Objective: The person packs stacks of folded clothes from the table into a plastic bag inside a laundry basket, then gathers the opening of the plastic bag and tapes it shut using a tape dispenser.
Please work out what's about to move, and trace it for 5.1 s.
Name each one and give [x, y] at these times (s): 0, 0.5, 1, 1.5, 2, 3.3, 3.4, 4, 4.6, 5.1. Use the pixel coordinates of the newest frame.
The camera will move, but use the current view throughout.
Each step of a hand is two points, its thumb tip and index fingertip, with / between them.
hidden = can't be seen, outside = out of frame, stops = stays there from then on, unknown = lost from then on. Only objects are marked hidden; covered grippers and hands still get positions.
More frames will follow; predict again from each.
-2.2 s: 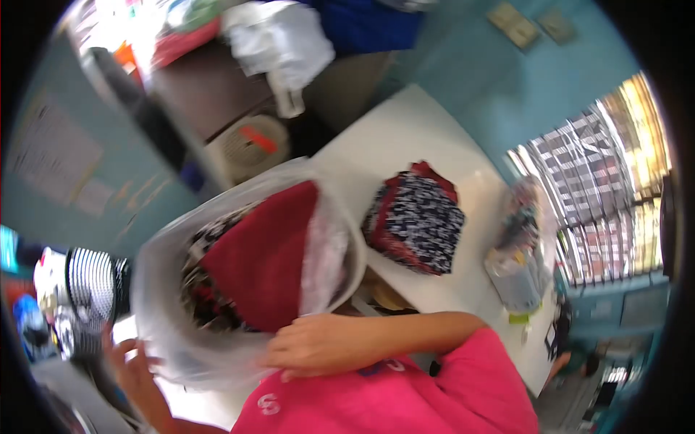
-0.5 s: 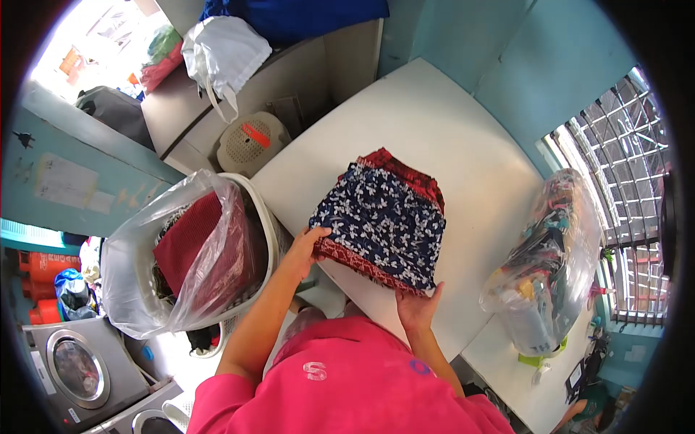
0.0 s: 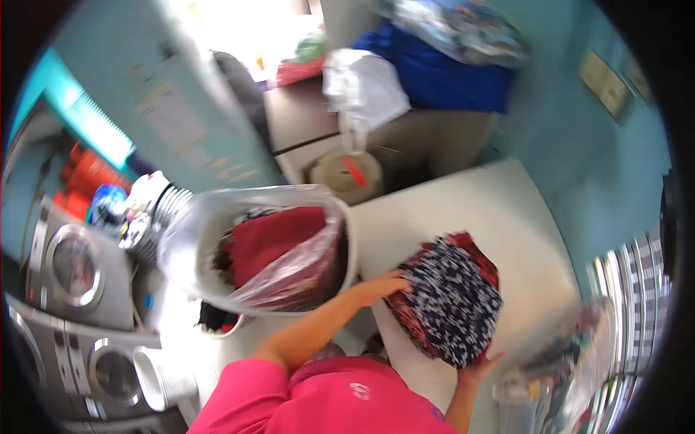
large clear plastic bag: [255, 250] [255, 250] [255, 250] [255, 250] [255, 250] [248, 247] [252, 245] [249, 243] [259, 241] [265, 239]
navy floral and red folded clothes stack: [450, 298] [456, 296] [377, 260] [219, 242] [257, 250] [260, 234] stops
left hand: [414, 288]/[413, 279] [436, 296]/[416, 264] [255, 279]/[269, 225] [154, 247]/[167, 238] [205, 262]/[209, 258] [169, 251]/[170, 261] [172, 253]/[173, 262] [175, 249]/[177, 252] [192, 226]/[184, 199] [159, 196]/[165, 191]
right hand: [503, 350]/[483, 331] [478, 326]/[480, 315] [453, 311]/[450, 280] [244, 218]/[245, 207] [290, 245]/[294, 228] [250, 297]/[248, 288] [295, 297]/[296, 287] [240, 236]/[237, 212] [300, 202]/[286, 179] [360, 168]/[360, 152]

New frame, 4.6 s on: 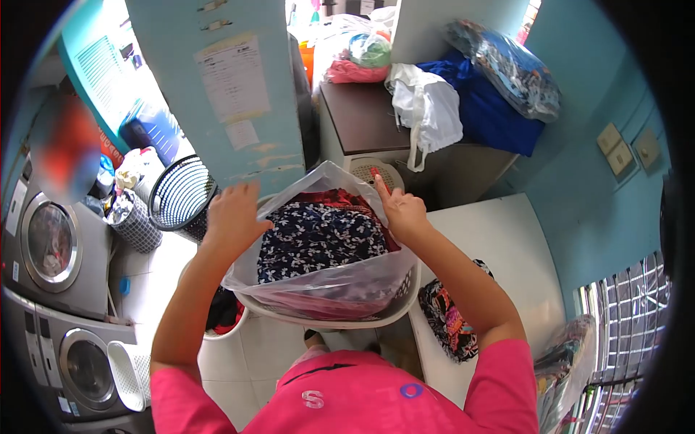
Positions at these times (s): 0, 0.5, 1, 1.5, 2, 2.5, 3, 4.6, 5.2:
orange, pink and black folded clothes stack: [453, 315] [453, 315] [453, 315] [471, 308] [475, 305] [481, 329] hidden [334, 233] [333, 250]
left hand: [262, 220]/[257, 184] [265, 174]/[267, 169] [453, 313]/[448, 289] [432, 292]/[432, 294] [443, 287]/[442, 289] unknown
right hand: [387, 211]/[378, 185] [479, 196]/[476, 181] [501, 330]/[505, 329] [441, 326]/[467, 303] [459, 302]/[476, 287] [478, 361]/[478, 347] [503, 339]/[497, 317] [385, 223]/[377, 218] [386, 245]/[382, 233]

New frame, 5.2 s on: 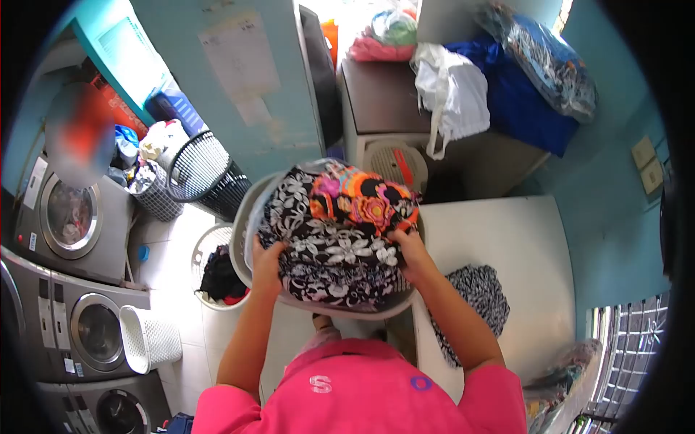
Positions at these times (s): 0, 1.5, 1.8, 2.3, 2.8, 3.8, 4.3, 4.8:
large clear plastic bag: [255, 233] [328, 244] [332, 247] [341, 246] [325, 240] [322, 218] [341, 219] [332, 231]
left hand: [286, 246]/[275, 227] [323, 268]/[299, 227] [351, 286]/[385, 254] [340, 331]/[354, 324] [235, 271]/[237, 267] [303, 128]/[298, 127] [320, 186]/[325, 179] [387, 196]/[380, 174]
right hand: [388, 235]/[386, 222] [399, 238]/[399, 239] [405, 283]/[406, 281] [414, 289]/[412, 283] [423, 237]/[421, 236] [423, 206]/[434, 212] [425, 168]/[435, 148] [409, 186]/[412, 171]

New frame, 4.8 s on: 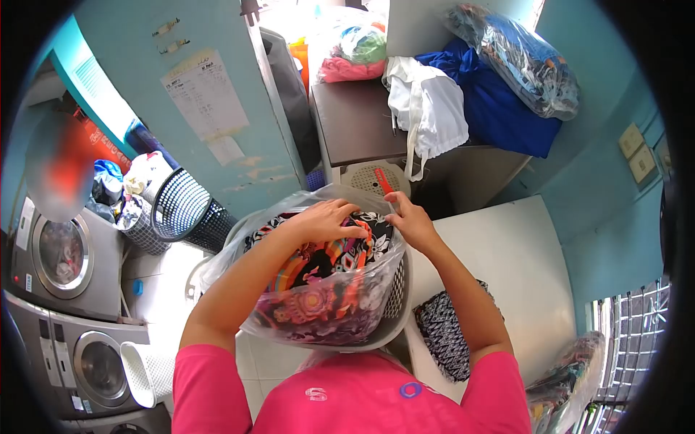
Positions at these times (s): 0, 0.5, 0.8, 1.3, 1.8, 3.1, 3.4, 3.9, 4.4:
orange, pink and black folded clothes stack: [320, 271] [313, 275] [314, 271] [307, 274] [307, 274] [303, 279] [299, 280] [305, 280] [310, 284]
left hand: [365, 234]/[357, 209] [335, 260]/[327, 229] [375, 262]/[379, 239] [199, 257]/[187, 232] [181, 300]/[164, 238] [194, 228]/[205, 245] [172, 229]/[185, 245] [186, 228]/[197, 246] [204, 260]/[206, 244]
right hand: [388, 218]/[390, 201] [402, 194]/[406, 192] [395, 206]/[394, 203] [413, 301]/[428, 221] [418, 248]/[403, 252] [420, 239]/[402, 255] [434, 235]/[412, 252] [433, 239]/[412, 253] [442, 293]/[455, 284]

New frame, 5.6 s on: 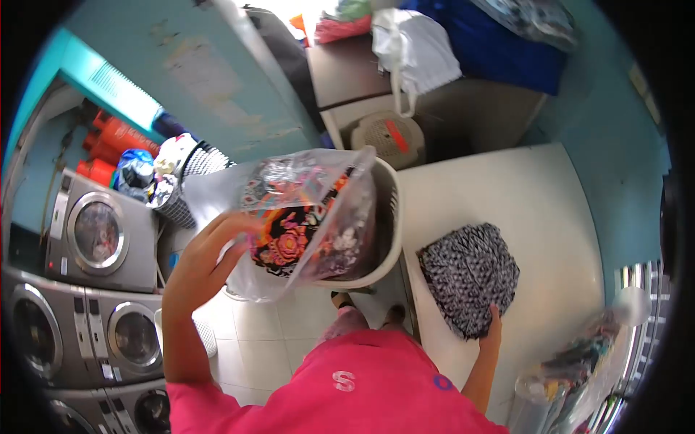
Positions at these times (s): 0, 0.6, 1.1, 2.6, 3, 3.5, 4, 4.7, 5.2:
large clear plastic bag: [293, 222] [307, 215] [288, 212] stops
black and white patterned folded garment: [470, 279] [485, 261] [556, 176] [472, 269] [475, 268] [481, 267] [487, 271] [538, 294] [442, 269]
left hand: [246, 249]/[261, 233] [227, 212]/[223, 210] [195, 212]/[204, 154] [414, 271]/[418, 270] [434, 267]/[432, 266] [432, 247]/[437, 256] [465, 259]/[465, 256] [549, 305]/[549, 292] [412, 295]/[389, 244]
right hand: [492, 304]/[490, 305] [516, 280]/[512, 266] [597, 234]/[579, 216] [507, 303]/[521, 292] [433, 284]/[451, 257] [452, 267]/[461, 252] [484, 283]/[489, 269] [554, 295]/[538, 271] [511, 265]/[464, 241]

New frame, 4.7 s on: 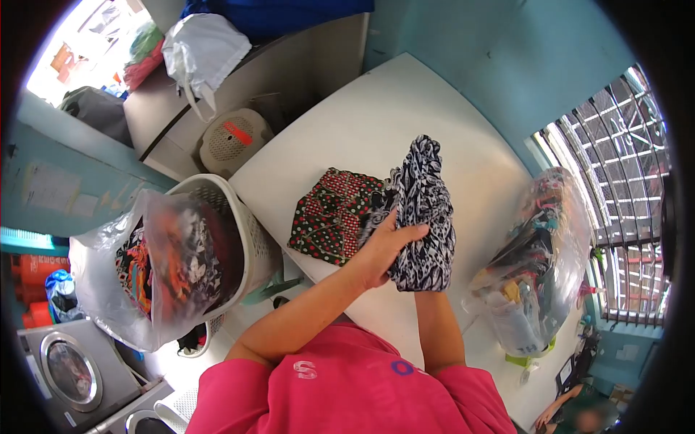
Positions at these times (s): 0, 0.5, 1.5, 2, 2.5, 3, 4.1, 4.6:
large clear plastic bag: [150, 266] [150, 266] [154, 292] [166, 257] [144, 263] stops
black and white patterned folded garment: [418, 217] [258, 262] [64, 267] [113, 300] [97, 284] [119, 277] [113, 274] [113, 274]
red and green dotted folded garment: [335, 216] [335, 216] [335, 216] [335, 216] [335, 216] [335, 216] [347, 224] [351, 224]
left hand: [427, 228]/[425, 210] [234, 304]/[194, 267] [44, 284]/[47, 266] [101, 309]/[86, 289] [88, 322]/[72, 289] [88, 317]/[69, 286] [221, 318]/[215, 284] [336, 233]/[318, 217]
right hand: [438, 208]/[411, 190] [339, 214]/[275, 217] [58, 261]/[66, 244] [89, 291]/[104, 270] [88, 274]/[94, 251] [118, 288]/[122, 257] [398, 228]/[418, 230] [383, 231]/[387, 223]

